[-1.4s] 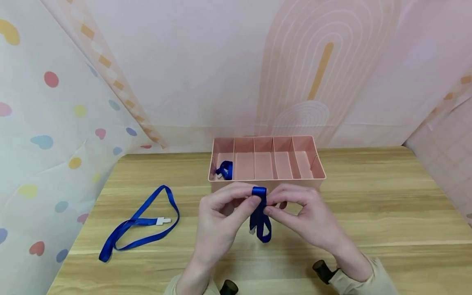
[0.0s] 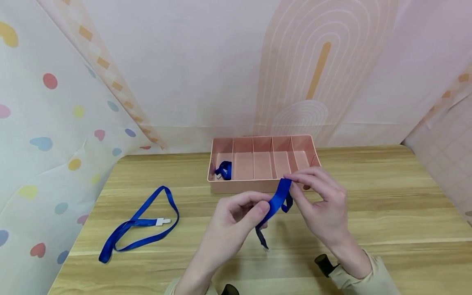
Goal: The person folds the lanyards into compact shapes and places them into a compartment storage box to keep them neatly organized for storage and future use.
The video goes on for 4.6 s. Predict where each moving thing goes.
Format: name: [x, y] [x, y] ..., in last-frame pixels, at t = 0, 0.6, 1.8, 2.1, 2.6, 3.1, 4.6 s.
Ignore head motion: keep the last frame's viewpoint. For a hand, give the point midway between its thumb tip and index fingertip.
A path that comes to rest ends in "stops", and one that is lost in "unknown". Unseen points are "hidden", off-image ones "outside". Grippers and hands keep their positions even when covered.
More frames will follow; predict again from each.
blue lanyard with white clip: [277, 203] [268, 205] [259, 212] [257, 207] [256, 208] [262, 207] [288, 185]
left hand: [260, 204] [257, 203] [250, 196] [247, 193] [247, 193] [245, 190] [277, 198]
right hand: [277, 178] [259, 194] [251, 207] [251, 207] [249, 207] [255, 204] [280, 182]

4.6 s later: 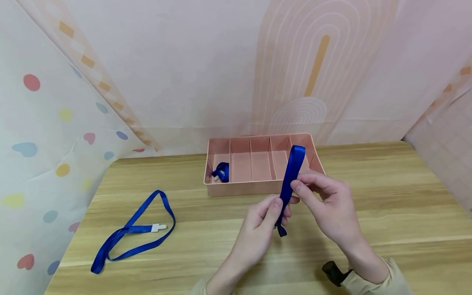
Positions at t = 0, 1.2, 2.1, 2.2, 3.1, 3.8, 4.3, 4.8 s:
blue lanyard with white clip: [288, 187] [288, 188] [289, 189] [288, 192] [283, 203] [277, 207] [276, 208] [271, 210]
left hand: [278, 201] [280, 207] [278, 200] [278, 201] [274, 201] [266, 201] [262, 199] [260, 198]
right hand: [280, 185] [279, 183] [282, 178] [281, 179] [276, 180] [270, 189] [267, 196] [264, 199]

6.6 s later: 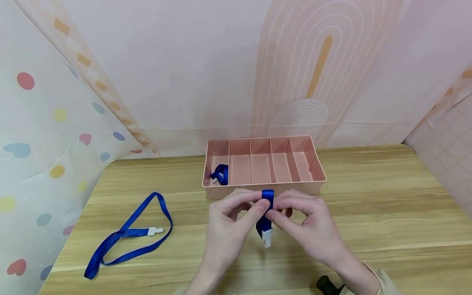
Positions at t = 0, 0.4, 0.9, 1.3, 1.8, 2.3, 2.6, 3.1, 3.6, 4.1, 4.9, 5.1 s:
blue lanyard with white clip: [265, 216] [274, 205] [277, 208] stops
left hand: [256, 199] [259, 193] [263, 200] [264, 201] [265, 201] [266, 202] stops
right hand: [256, 213] [268, 203] [270, 201] unknown

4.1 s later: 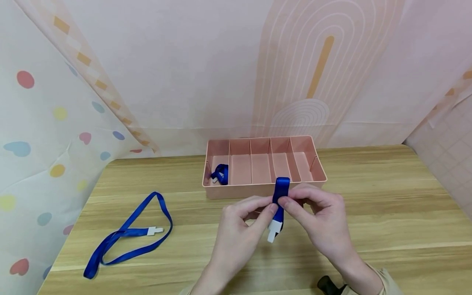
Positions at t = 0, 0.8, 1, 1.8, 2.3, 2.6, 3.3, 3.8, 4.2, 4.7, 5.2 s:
right hand: [272, 200] [272, 197] [272, 198] [272, 194] [277, 187] [274, 190] [272, 191] [270, 191] [273, 191] [272, 190] [268, 193]

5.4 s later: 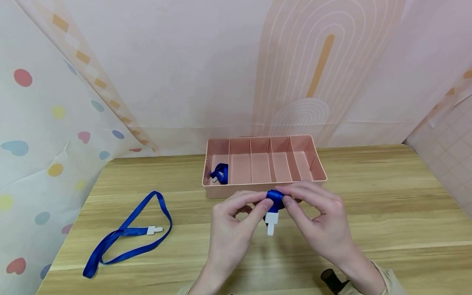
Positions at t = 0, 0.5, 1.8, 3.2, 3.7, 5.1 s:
blue lanyard with white clip: [274, 206] [273, 207] [277, 207] [275, 196] [275, 195] [269, 196]

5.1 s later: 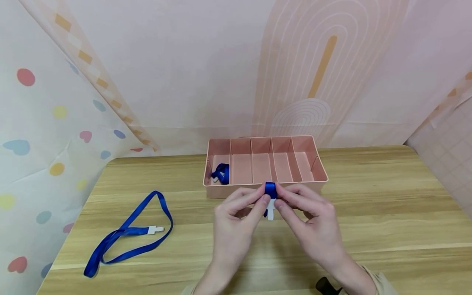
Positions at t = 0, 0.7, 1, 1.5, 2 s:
right hand: [264, 195] [262, 195] [261, 194] [281, 174] [310, 160]

